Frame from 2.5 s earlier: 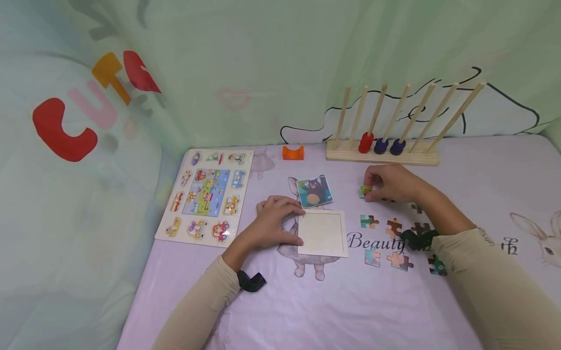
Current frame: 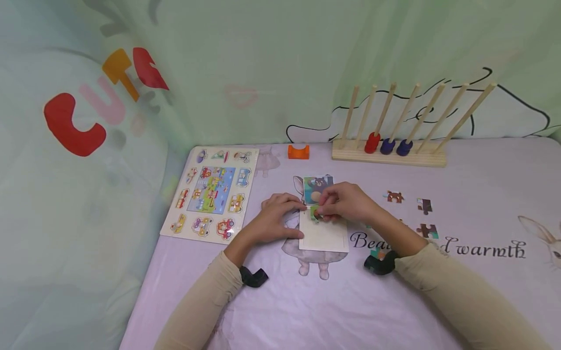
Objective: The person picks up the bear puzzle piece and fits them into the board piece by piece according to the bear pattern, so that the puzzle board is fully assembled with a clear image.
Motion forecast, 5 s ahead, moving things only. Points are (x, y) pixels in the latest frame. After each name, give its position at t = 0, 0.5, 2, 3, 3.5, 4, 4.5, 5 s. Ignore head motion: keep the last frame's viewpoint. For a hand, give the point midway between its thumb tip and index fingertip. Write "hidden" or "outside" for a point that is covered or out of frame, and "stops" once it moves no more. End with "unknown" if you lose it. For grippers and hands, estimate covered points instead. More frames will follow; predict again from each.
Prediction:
right hand: (332, 210) (326, 213) (328, 219) (330, 217) (329, 217) (330, 216) (356, 198) (386, 188)

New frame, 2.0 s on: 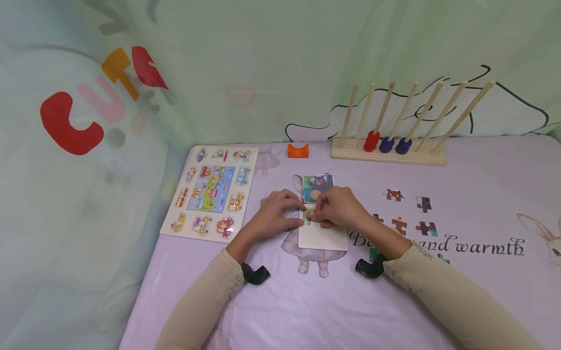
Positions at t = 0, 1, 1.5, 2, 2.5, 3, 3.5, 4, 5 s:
right hand: (327, 217) (329, 215) (328, 216) (330, 215) (355, 197) (385, 186) (404, 188) (408, 191) (407, 194)

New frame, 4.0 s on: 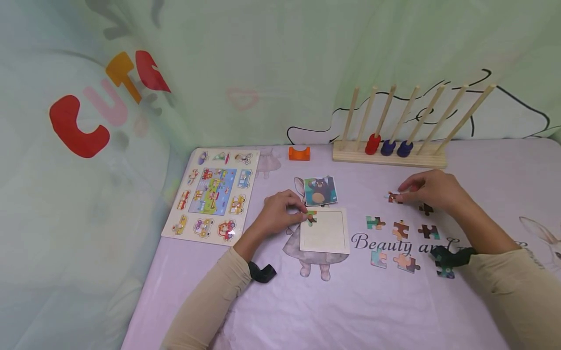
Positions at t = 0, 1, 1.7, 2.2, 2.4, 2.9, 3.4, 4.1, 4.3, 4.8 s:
brown bear-face puzzle piece: (395, 197) (394, 197) (393, 198) (382, 197) (378, 196) (367, 196) (353, 199) (336, 209) (331, 212) (324, 216)
right hand: (410, 194) (408, 197) (411, 196) (399, 196) (395, 196) (384, 195) (370, 197) (354, 206) (350, 208) (342, 214)

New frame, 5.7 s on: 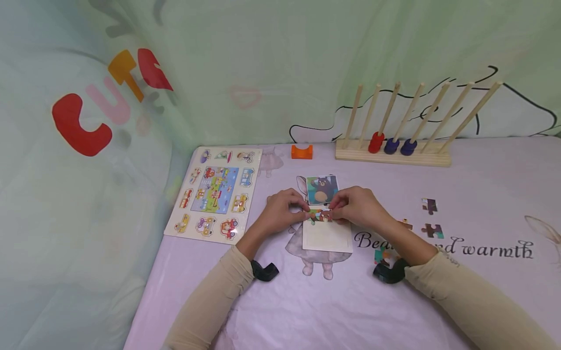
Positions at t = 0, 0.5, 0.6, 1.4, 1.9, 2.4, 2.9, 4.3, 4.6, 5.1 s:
right hand: (342, 213) (342, 212) (342, 212) (350, 215) (350, 215) (349, 216) (347, 216) (375, 203) (389, 201) (411, 200)

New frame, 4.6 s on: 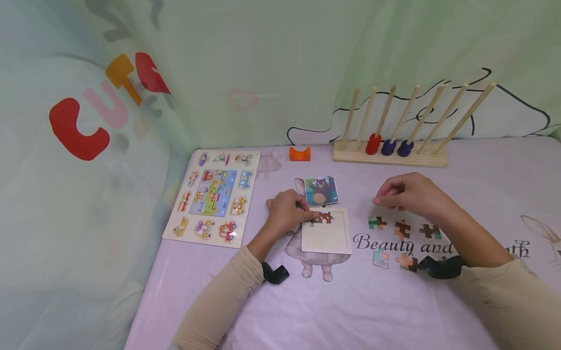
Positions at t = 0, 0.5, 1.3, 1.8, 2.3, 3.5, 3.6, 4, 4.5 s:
dark purple corner puzzle piece: (426, 207) (426, 207) (426, 207) (426, 205) (424, 206) (373, 207) (366, 207) (345, 209) (335, 214)
right hand: (386, 202) (408, 200) (435, 201) (441, 202) (442, 203) (384, 203) (378, 203) (359, 205) (350, 209)

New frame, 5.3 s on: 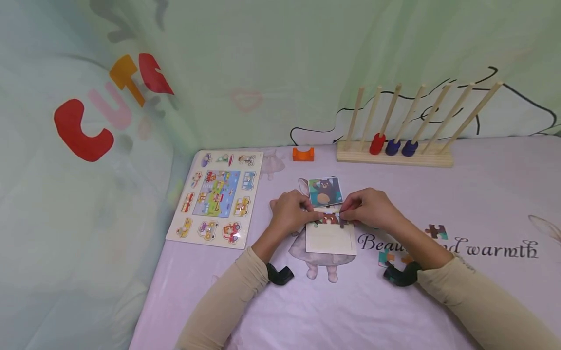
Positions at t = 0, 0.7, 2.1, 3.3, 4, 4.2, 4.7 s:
left hand: (329, 215) (336, 215) (343, 216) (322, 219) stops
right hand: (353, 215) (355, 214) (358, 221) (360, 218) (361, 215) (368, 211) (386, 213)

